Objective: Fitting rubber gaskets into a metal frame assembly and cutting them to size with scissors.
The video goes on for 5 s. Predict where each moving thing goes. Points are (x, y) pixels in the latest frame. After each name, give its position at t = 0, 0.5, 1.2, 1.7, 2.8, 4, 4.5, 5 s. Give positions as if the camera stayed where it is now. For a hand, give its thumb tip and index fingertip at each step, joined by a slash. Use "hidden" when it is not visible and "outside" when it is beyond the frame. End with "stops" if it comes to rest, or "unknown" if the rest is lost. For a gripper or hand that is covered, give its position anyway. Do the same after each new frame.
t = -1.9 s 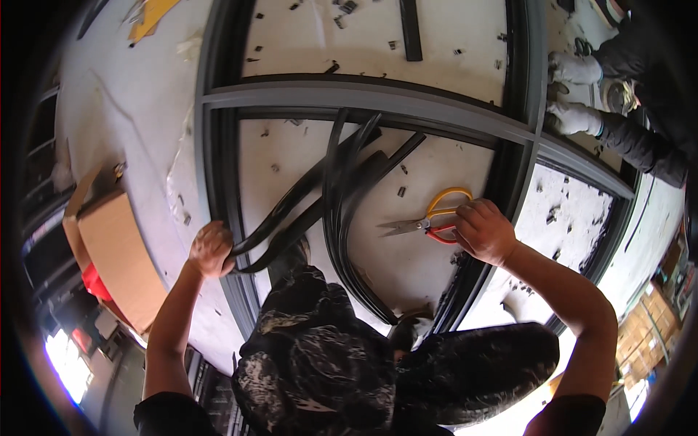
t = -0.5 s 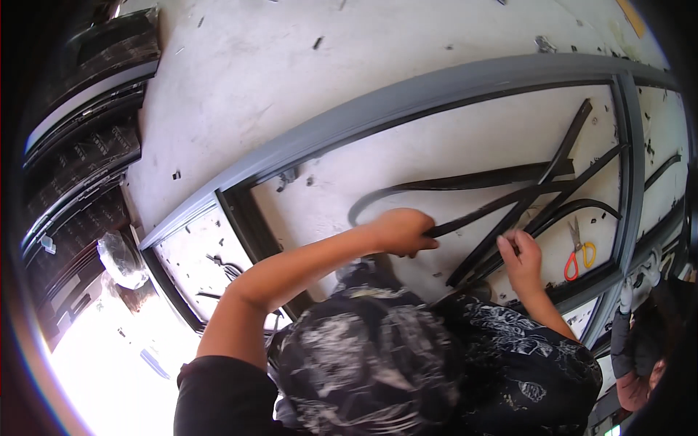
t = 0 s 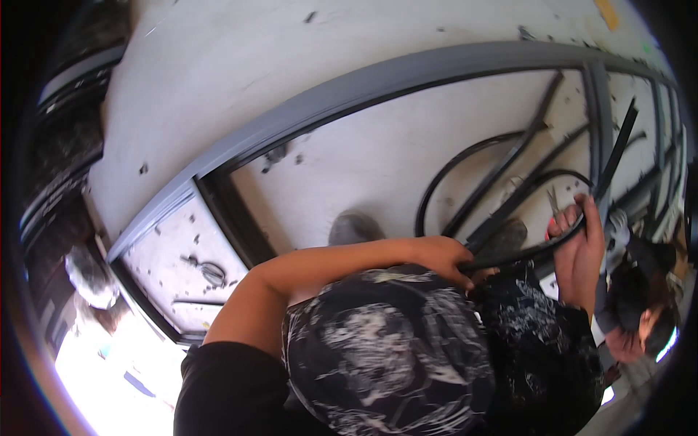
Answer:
long black rubber gasket strip: (480, 264) (478, 201) (448, 138) (517, 159) (528, 132) (525, 90) (496, 95) (496, 93)
left hand: (471, 285)/(461, 273) (419, 242)/(392, 211) (321, 140)/(307, 124) (569, 53)/(554, 27) (571, 54)/(557, 31) (566, 55)/(557, 33) (558, 53)/(551, 30) (562, 55)/(550, 31)
right hand: (587, 198)/(571, 199) (619, 142)/(601, 142) (519, 88)/(504, 95) (562, 63)/(546, 61) (560, 54)/(547, 53) (529, 76)/(516, 79) (467, 88)/(455, 73) (463, 77)/(452, 63)

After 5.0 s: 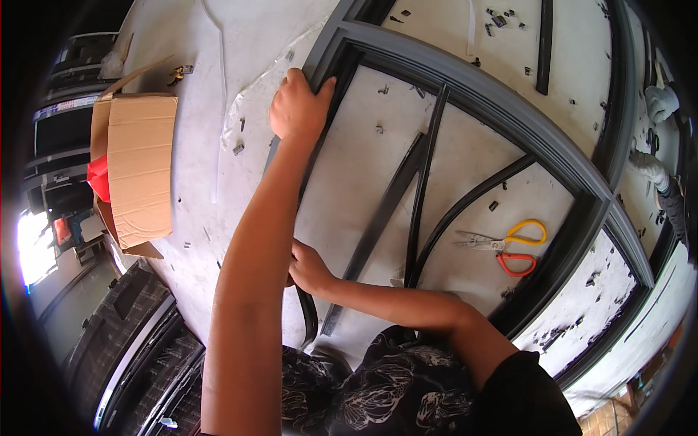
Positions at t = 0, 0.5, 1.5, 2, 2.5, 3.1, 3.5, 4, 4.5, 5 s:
long black rubber gasket strip: (297, 245) (296, 239) (300, 279) (303, 278) (297, 203) (292, 215) (285, 209) (287, 237) (329, 217) (297, 243)
scissors with red and yellow handles: (503, 244) (503, 244) (503, 244) (503, 244) (503, 244) (503, 244) (503, 244) (503, 244) (503, 244) (518, 231)
left hand: (332, 85)/(297, 89) (317, 120)/(285, 121) (297, 165)/(267, 158) (294, 183)/(267, 174) (293, 192)/(265, 182) (288, 208)/(256, 198) (288, 204)/(261, 204) (258, 318)/(249, 309) (307, 342)/(300, 338) (260, 350)/(254, 343)
right hand: (277, 255)/(275, 240) (279, 243)/(274, 238) (280, 243)/(278, 245) (277, 242)/(281, 234) (290, 308)/(302, 294) (300, 308)/(306, 310) (310, 325)/(314, 328) (352, 313)/(354, 315) (436, 314)/(440, 308) (541, 214)/(539, 198)

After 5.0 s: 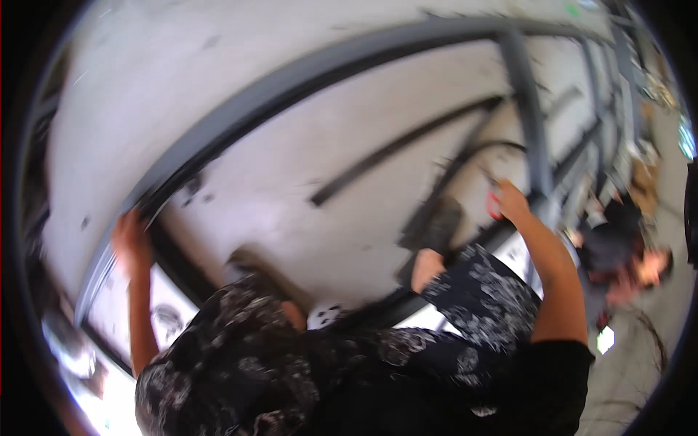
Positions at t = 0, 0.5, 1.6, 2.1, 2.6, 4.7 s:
long black rubber gasket strip: (300, 93) (288, 101) (283, 100) (280, 105) (312, 116) (325, 122)
scissors with red and yellow handles: (495, 194) (498, 197) (491, 200) (320, 389) (320, 389) hidden
left hand: (142, 223)/(138, 208) (152, 206)/(138, 211) (152, 212)/(139, 215) (159, 242)/(152, 235) (176, 240)/(169, 232) (165, 182)/(175, 182)
right hand: (499, 196)/(501, 186) (500, 200)/(506, 192) (497, 193)/(503, 184) (437, 147)/(441, 139) (229, 189)/(229, 178) (224, 155)/(230, 149)

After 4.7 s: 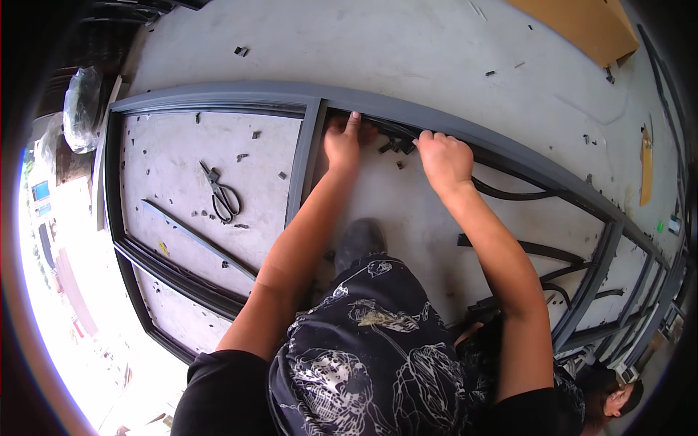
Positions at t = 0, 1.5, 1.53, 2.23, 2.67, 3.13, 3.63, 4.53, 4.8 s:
long black rubber gasket strip: (480, 186) (459, 168) (459, 170) (495, 176) (494, 176) (492, 172) (483, 166) (480, 157) (478, 157)
left hand: (354, 111)/(354, 119) (360, 127)/(365, 125) (358, 126)/(363, 125) (350, 123)/(353, 122) (383, 129)/(387, 128) (381, 128)/(385, 131) (394, 139)/(400, 146) (416, 140)/(429, 140) (419, 141)/(433, 141)
right hand: (418, 145)/(428, 146) (345, 116)/(358, 99) (344, 116)/(357, 100) (426, 142)/(433, 100) (428, 136)/(437, 104) (410, 131)/(427, 111) (380, 126)/(398, 110) (490, 163)/(492, 161) (488, 155)/(503, 133)

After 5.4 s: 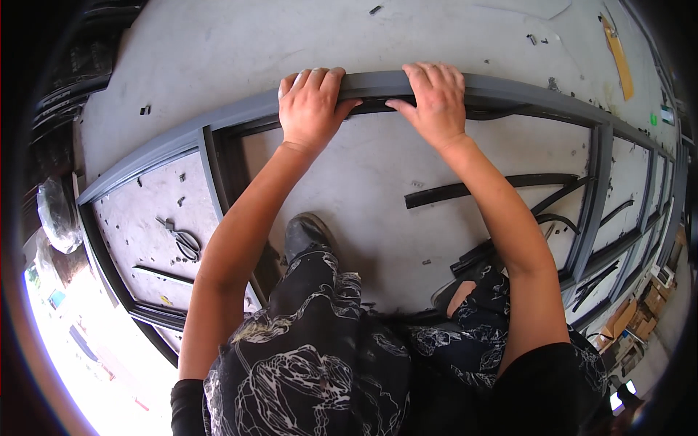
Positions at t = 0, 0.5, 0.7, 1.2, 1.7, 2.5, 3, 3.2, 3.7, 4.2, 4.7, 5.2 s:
long black rubber gasket strip: (409, 106) (407, 105) (405, 106) (447, 109) (442, 104) (438, 104) (438, 103) (438, 104) (442, 105) (446, 103) (427, 103) (476, 102)
left hand: (358, 102)/(341, 73) (346, 103)/(330, 75) (338, 104)/(323, 75) (407, 106)/(401, 71) (410, 99)/(405, 70) (411, 102)/(404, 71) (408, 100)/(405, 71) (407, 99)/(403, 71) (436, 99)/(431, 72) (448, 99)/(445, 75) (343, 106)/(346, 70) (396, 110)/(439, 72)
right hand: (396, 100)/(408, 71) (375, 100)/(388, 72) (371, 101)/(385, 75) (469, 117)/(463, 131) (473, 98)/(469, 104) (471, 100)/(468, 107) (471, 99)/(469, 108) (466, 98)/(465, 104) (463, 97)/(465, 102) (463, 100)/(464, 103) (475, 100)/(473, 106) (532, 124)/(531, 121)

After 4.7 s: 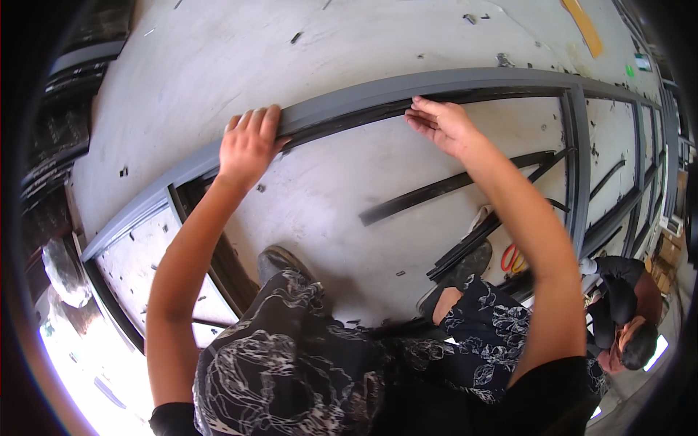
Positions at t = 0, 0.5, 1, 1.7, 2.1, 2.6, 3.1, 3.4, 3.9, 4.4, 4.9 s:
long black rubber gasket strip: (365, 117) (409, 104) (419, 102) (422, 102) (424, 101) (410, 106) (402, 108) (395, 108) (387, 111) stops
left hand: (284, 140)/(277, 107) (324, 136)/(357, 85) (394, 106)/(395, 70) (408, 101)/(396, 73) (420, 98)/(401, 72) (397, 104)/(380, 76) (385, 109)/(374, 69) (373, 109)/(357, 76) (375, 107)/(358, 80) (370, 106)/(356, 79) (362, 108)/(356, 76)
right hand: (416, 100)/(417, 106) (480, 109)/(479, 107) (457, 95)/(462, 103) (451, 92)/(460, 71) (438, 94)/(450, 66) (418, 97)/(430, 70) (403, 101)/(416, 77) (398, 102)/(410, 77) (391, 101)/(404, 79) (394, 100)/(402, 74) (388, 93)/(380, 72)

